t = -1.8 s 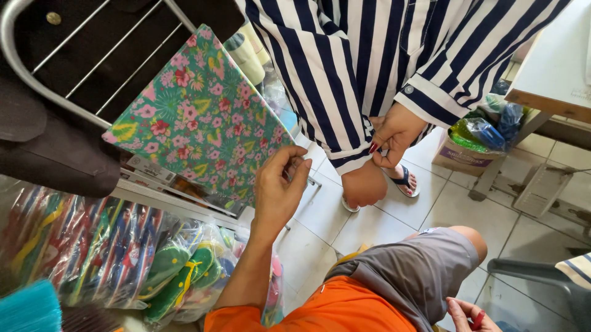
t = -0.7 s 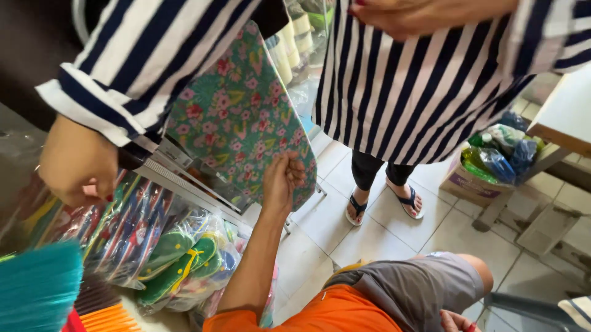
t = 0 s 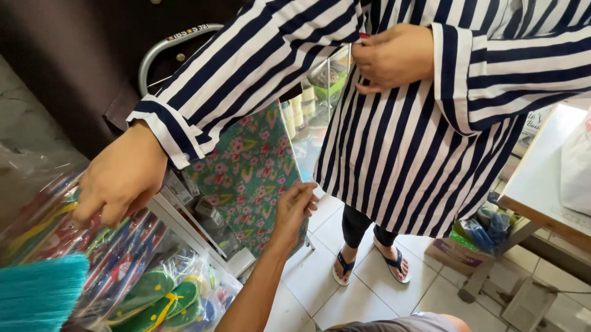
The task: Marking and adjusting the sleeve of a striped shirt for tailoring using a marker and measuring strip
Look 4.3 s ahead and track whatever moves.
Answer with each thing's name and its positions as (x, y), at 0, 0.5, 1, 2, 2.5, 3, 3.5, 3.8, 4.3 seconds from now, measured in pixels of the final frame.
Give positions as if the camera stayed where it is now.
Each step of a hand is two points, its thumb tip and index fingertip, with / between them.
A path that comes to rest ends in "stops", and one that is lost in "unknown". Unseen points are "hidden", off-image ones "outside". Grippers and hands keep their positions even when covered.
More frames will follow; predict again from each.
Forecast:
red marking pencil: hidden hidden (417, 261) (360, 59) (335, 56) (343, 61) (360, 47) (369, 50) (361, 58)
left hand: (309, 188)/(315, 188) (330, 90)/(320, 77) (305, 85)/(311, 92) (260, 100)/(270, 109) (275, 100)/(281, 113) (263, 105)/(270, 117) (322, 60)/(317, 62) (318, 50)/(320, 53) (302, 65)/(308, 70)
right hand: (371, 43)/(369, 37) (369, 40)/(337, 52) (392, 267)/(393, 258) (347, 53)/(350, 31) (306, 57)/(321, 65) (313, 61)/(324, 69) (343, 39)/(340, 37) (352, 38)/(346, 40) (336, 44)/(342, 57)

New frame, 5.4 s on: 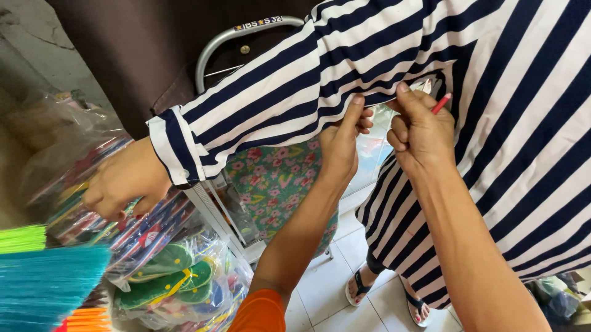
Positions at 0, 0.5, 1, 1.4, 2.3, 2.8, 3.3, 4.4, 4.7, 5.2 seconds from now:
red marking pencil: (440, 105) (442, 110) (424, 112) (424, 116) (412, 131) (395, 117) (403, 117) (387, 126) stops
left hand: (362, 99)/(367, 109) (353, 100)/(357, 115) (357, 107)/(362, 118) (373, 99)/(366, 100) (369, 103)/(368, 109) (368, 101)/(366, 98) (369, 103)/(367, 107) (307, 124)/(314, 144) (305, 124)/(310, 146) (316, 129)/(320, 153)
right hand: (399, 85)/(404, 97) (406, 84)/(403, 103) (379, 100)/(383, 114) (384, 100)/(385, 115) (396, 118)/(400, 114) (380, 103)/(379, 102) (406, 115)/(413, 109) (395, 84)/(397, 105) (395, 84)/(397, 106) (398, 88)/(398, 107)

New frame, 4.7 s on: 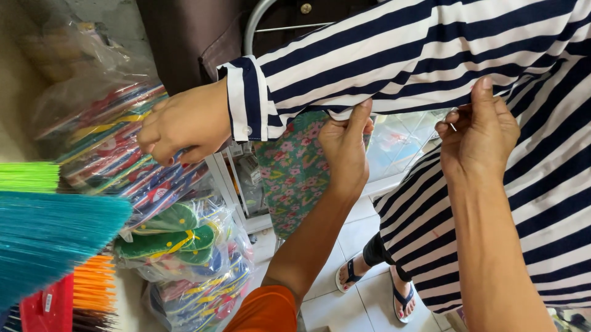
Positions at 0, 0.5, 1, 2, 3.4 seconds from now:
red marking pencil: (455, 121) (459, 124) (441, 149) (384, 112) (394, 113)
left hand: (366, 103)/(367, 129) (378, 111)/(375, 139) (369, 110)/(376, 130) (375, 113)/(379, 126) (377, 114)/(356, 151)
right hand: (483, 76)/(475, 101) (484, 81)/(476, 103) (440, 150)/(463, 141) (393, 108)/(395, 112) (396, 114)/(409, 123)

